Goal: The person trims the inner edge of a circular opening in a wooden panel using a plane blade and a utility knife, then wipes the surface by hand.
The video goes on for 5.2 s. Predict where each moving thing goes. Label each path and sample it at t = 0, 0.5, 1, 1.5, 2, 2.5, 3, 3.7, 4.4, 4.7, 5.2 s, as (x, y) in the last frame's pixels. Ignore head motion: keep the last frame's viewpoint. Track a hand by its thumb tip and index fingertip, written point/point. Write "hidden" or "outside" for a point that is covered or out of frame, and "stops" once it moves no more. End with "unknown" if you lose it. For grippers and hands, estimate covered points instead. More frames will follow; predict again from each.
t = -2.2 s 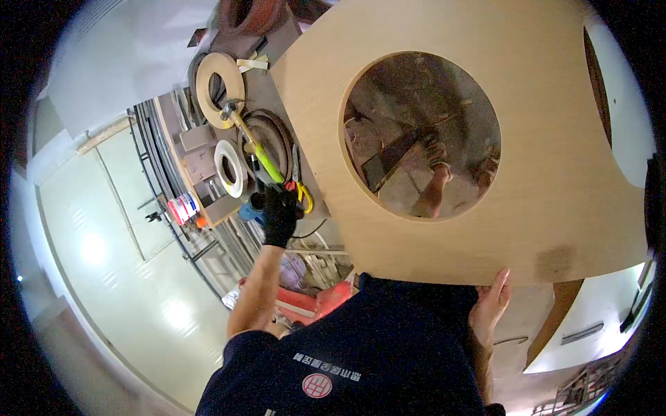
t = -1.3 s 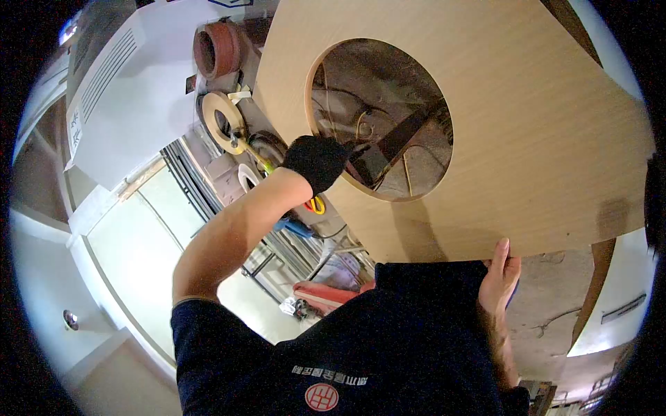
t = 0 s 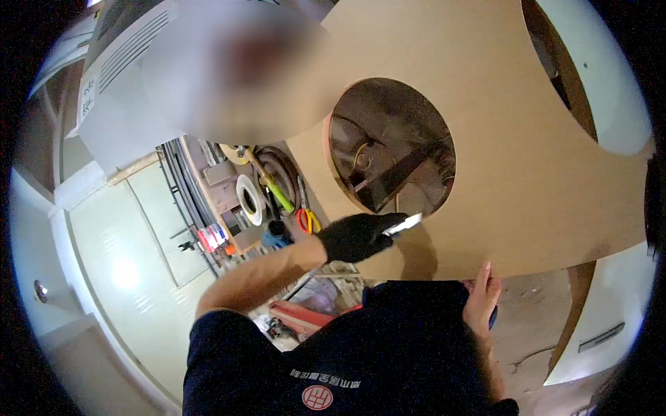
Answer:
wooden panel with two round holes: (489, 135) (498, 102) (506, 76) (498, 82) (490, 92) stops
utility knife: (400, 226) (363, 180) (365, 205) (331, 208) (340, 162) (334, 142) (347, 143) (344, 171) (389, 181) (403, 158) (414, 140)
left hand: (391, 243)/(405, 214) (362, 197)/(366, 192) (366, 223)/(362, 207) (337, 219)/(330, 204) (339, 171)/(346, 165) (328, 130)/(340, 133) (347, 161)/(352, 135) (341, 181)/(360, 184) (400, 194)/(420, 186) (421, 164)/(433, 144) (429, 139)/(426, 115)
right hand: (488, 264)/(481, 260) (480, 257)/(472, 252) (498, 252)/(498, 243) (472, 253)/(471, 252) (497, 179)/(512, 159) (484, 156)/(502, 132) (483, 158)/(502, 133) unknown

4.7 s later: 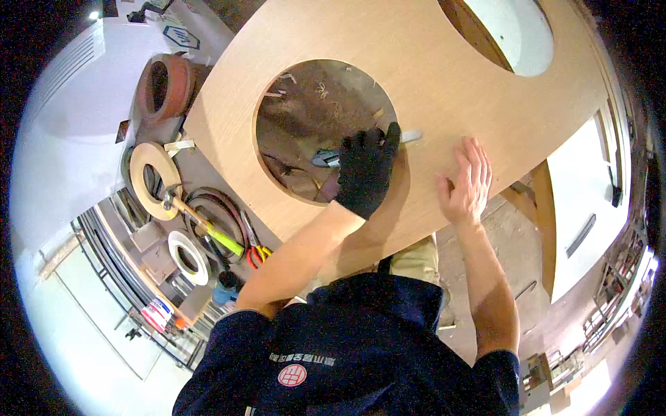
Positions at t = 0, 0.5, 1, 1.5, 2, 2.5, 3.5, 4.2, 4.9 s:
utility knife: (364, 149) (371, 129) (369, 121) (374, 115) (364, 100) (335, 86) (285, 101) (275, 140) (287, 163)
left hand: (383, 149)/(390, 128) (385, 125)/(377, 104) (377, 110)/(373, 106) (375, 126)/(362, 114) (368, 121)/(349, 101) (348, 107)/(326, 94) (301, 113)/(273, 120) (291, 130)/(270, 148) (299, 141)/(283, 162)
right hand: (445, 173)/(459, 148) (439, 176)/(454, 146) (412, 120)/(403, 77) (403, 111)/(385, 78) (384, 86)/(365, 61) (349, 71)/(325, 54) (278, 85)/(250, 88) (258, 136)/(238, 146) (263, 168)/(247, 181)

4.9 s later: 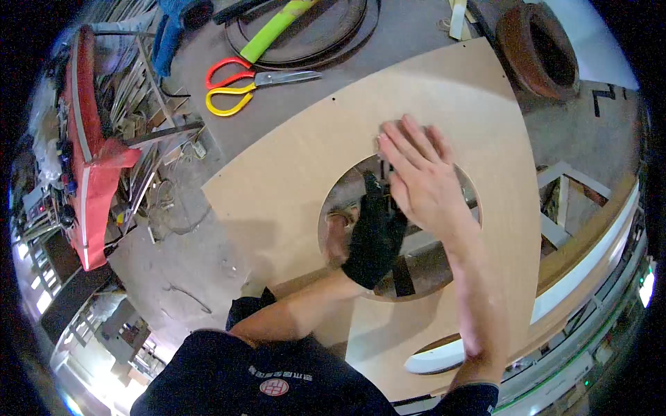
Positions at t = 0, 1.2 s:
utility knife: (383, 179) (336, 214)
left hand: (407, 212)/(385, 174) (398, 241)/(390, 224)
right hand: (399, 175)/(387, 138) (332, 215)/(306, 191)

